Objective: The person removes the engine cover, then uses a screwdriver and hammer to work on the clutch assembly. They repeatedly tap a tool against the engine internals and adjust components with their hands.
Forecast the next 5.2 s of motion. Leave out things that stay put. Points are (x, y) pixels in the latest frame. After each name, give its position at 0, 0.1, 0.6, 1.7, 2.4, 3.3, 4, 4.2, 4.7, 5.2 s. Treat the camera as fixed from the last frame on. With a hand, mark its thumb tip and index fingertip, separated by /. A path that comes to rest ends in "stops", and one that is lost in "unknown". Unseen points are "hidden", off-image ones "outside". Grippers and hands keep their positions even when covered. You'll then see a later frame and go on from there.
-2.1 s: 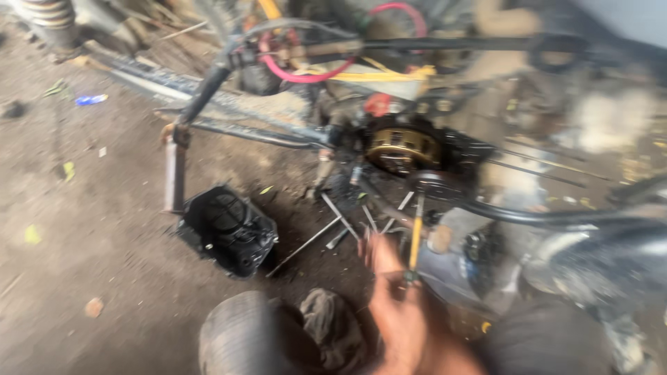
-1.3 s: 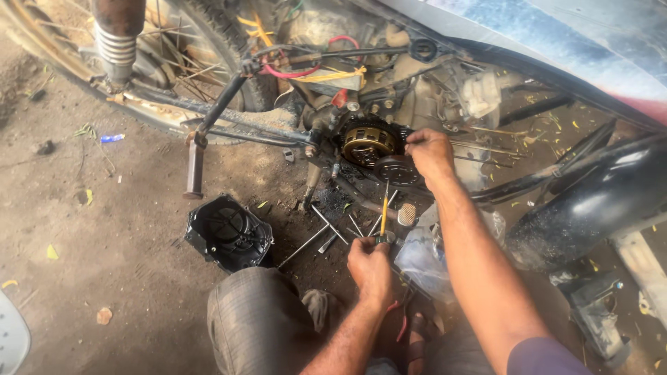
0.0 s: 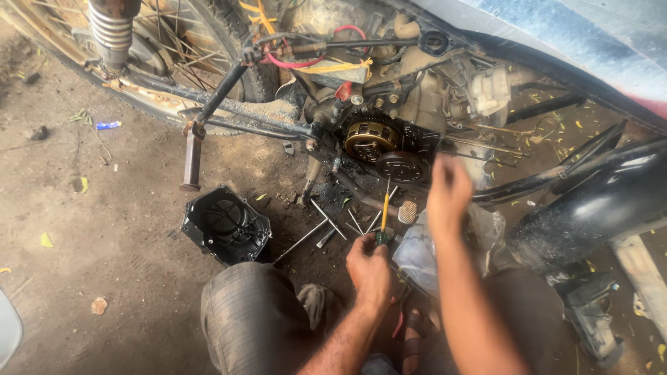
screwdriver with yellow shaft and green handle: (384, 221) (383, 218) (387, 214) (379, 210) (381, 216) (402, 213) (405, 212) (406, 212) (405, 204) (405, 205)
left hand: (380, 244)/(375, 235) (379, 243)/(373, 234) (388, 243)/(347, 223) (381, 237)/(357, 227) (379, 236)/(364, 233) (393, 246)/(383, 242) (416, 254)/(380, 227) (411, 244)/(367, 225) (405, 238)/(380, 224) (400, 236)/(390, 228)
right hand: (433, 169)/(432, 166) (416, 208)/(413, 206) (394, 220)/(378, 221) (381, 216)/(376, 235) (382, 210)/(369, 232) (404, 217)/(391, 225) (408, 215)/(398, 227) (406, 218)/(399, 230) (407, 212)/(404, 229) (404, 212)/(395, 229)

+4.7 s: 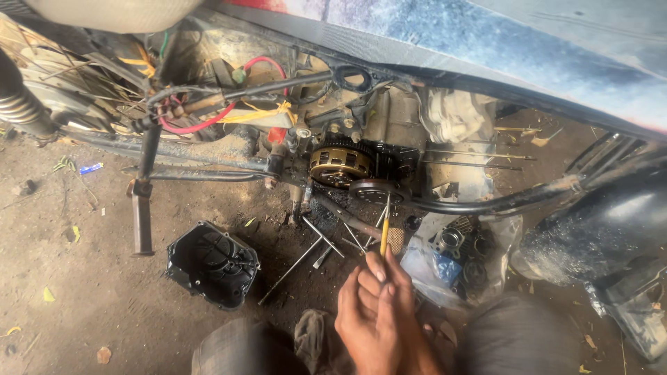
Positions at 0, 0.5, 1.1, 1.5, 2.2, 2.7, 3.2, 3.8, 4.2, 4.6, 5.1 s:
screwdriver with yellow shaft and green handle: (384, 242) (384, 244) (355, 255) (357, 253) (359, 260) (356, 252) (356, 242) (352, 247) (385, 254) (395, 259) (396, 260)
left hand: (385, 289)/(356, 270) (376, 291)/(368, 273) (354, 294)/(336, 277) (352, 292)/(339, 275) (373, 315)/(331, 282) (353, 301)/(314, 276) (361, 283)/(329, 266) (356, 283)/(338, 267) (376, 296)/(350, 277) (394, 300)/(368, 279) (396, 301)/(371, 282)
right hand: (388, 250)/(384, 276) (386, 248)/(374, 275) (361, 246)/(349, 273) (362, 245)/(349, 270) (364, 247)/(349, 264) (360, 250)/(350, 272) (360, 249)/(357, 275) (357, 244)/(344, 272) (385, 249)/(369, 272) (400, 250)/(387, 268) (400, 252)/(385, 275)

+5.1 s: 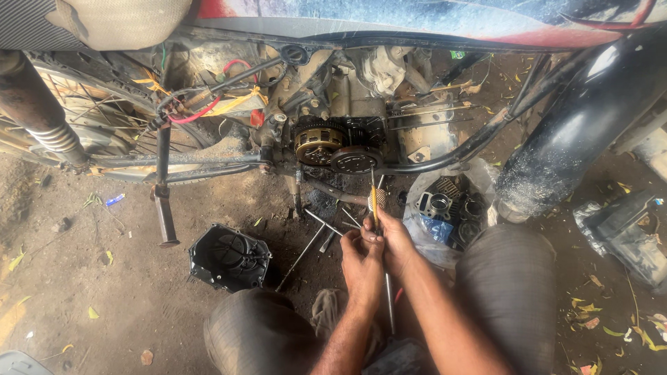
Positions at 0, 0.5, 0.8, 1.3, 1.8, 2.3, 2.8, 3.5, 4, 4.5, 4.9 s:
screwdriver with yellow shaft and green handle: (375, 209) (373, 207) (369, 205) (359, 173) (351, 158) (355, 234) (352, 276) (359, 264) (358, 255) (361, 252) (354, 251)
left hand: (378, 239)/(358, 232) (379, 241)/(357, 233) (384, 242)/(353, 233) (382, 227)/(360, 227) (370, 228)/(372, 225) (343, 228)/(354, 235) (313, 238)/(321, 238) (311, 234)/(311, 231) (315, 233)/(315, 231) (320, 229)/(318, 232) (304, 234)/(292, 232)
right hand: (379, 204)/(369, 224) (379, 206)/(370, 225) (378, 207)/(369, 225) (377, 204)/(373, 223) (378, 203)/(370, 221) (367, 230)/(364, 249) (345, 284)/(338, 284) (342, 291)/(343, 290) (339, 287)/(343, 283) (342, 286)/(344, 282) (352, 277)/(363, 264)

